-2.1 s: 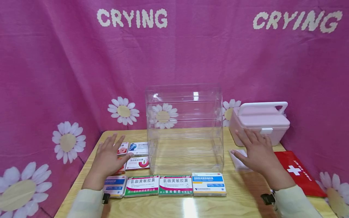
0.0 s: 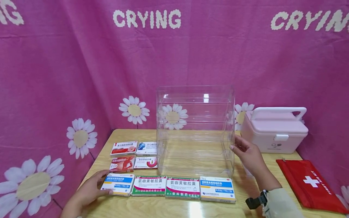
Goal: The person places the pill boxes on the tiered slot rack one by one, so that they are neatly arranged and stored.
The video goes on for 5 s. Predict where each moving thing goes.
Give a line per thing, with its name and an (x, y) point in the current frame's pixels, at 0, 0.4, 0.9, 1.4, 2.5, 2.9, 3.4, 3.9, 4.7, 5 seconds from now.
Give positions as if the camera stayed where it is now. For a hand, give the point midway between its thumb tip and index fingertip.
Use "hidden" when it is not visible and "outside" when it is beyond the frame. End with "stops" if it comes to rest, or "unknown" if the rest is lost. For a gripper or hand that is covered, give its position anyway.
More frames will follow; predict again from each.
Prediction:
white medicine box with blue and yellow stripes: (117, 184) (117, 184) (116, 184) (115, 184) (115, 182) (114, 173) (129, 145) (160, 110) (197, 85) (205, 86)
left hand: (118, 177) (118, 178) (116, 179) (115, 180) (109, 174) (107, 167) (119, 144) (148, 109) (186, 84) (194, 83)

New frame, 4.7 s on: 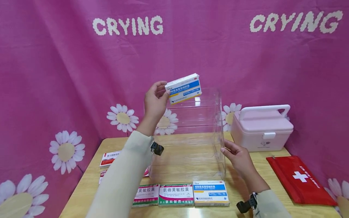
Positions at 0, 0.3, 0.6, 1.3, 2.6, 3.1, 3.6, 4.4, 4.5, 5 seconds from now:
white medicine box with blue and yellow stripes: (183, 89) (191, 89) (196, 91) (201, 94) stops
red medicine box: (109, 177) (109, 177) (109, 177) (109, 177) (109, 177) (109, 175) (109, 176) (105, 179) stops
left hand: (172, 88) (179, 86) (185, 87) (189, 90) (143, 137) (116, 168) (111, 172) (107, 177) (106, 177) (100, 177)

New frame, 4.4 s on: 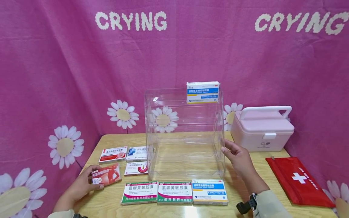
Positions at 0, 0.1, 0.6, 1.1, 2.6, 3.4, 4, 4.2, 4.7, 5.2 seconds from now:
red medicine box: (106, 176) (105, 175) (104, 176) (107, 158) (165, 88) (164, 95) stops
left hand: (108, 173) (107, 173) (101, 173) (104, 154) (158, 83) (157, 90) (153, 89) (142, 94) (121, 130) (116, 149)

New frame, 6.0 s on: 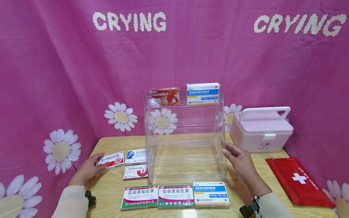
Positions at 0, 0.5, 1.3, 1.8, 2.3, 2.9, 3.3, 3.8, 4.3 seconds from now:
white medicine box with red band: (110, 161) (105, 173) (102, 177) (101, 170) (131, 133) (183, 111) (191, 110) (199, 113) (203, 115)
left hand: (111, 159) (103, 171) (97, 174) (95, 168) (122, 134) (171, 109) (181, 105) (189, 108) (192, 111)

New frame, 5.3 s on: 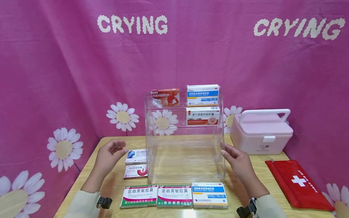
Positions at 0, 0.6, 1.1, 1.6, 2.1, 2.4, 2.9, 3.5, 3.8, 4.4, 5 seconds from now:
white medicine box with blue head picture: (137, 157) (138, 155) (138, 156) (126, 156) (119, 157) (118, 157) (117, 157) (111, 131) (128, 115) (168, 107) (168, 113)
left hand: (131, 143) (138, 151) (137, 153) (124, 156) (117, 157) (114, 155) (112, 155) (103, 132) (117, 116) (157, 102) (158, 105)

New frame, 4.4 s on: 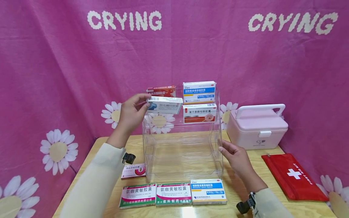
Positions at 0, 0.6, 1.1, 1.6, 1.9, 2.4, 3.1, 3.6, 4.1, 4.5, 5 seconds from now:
white medicine box with blue head picture: (165, 105) (164, 111) stops
white medicine box with magenta arc: (134, 171) (134, 171) (134, 171) (134, 171) (134, 171) (134, 171) (134, 170) (130, 168) (127, 167) (127, 166) (115, 146)
left hand: (153, 101) (154, 104) (154, 108) (154, 109) (143, 115) (133, 160) (133, 168) (128, 167) (123, 163) (121, 162) (109, 147)

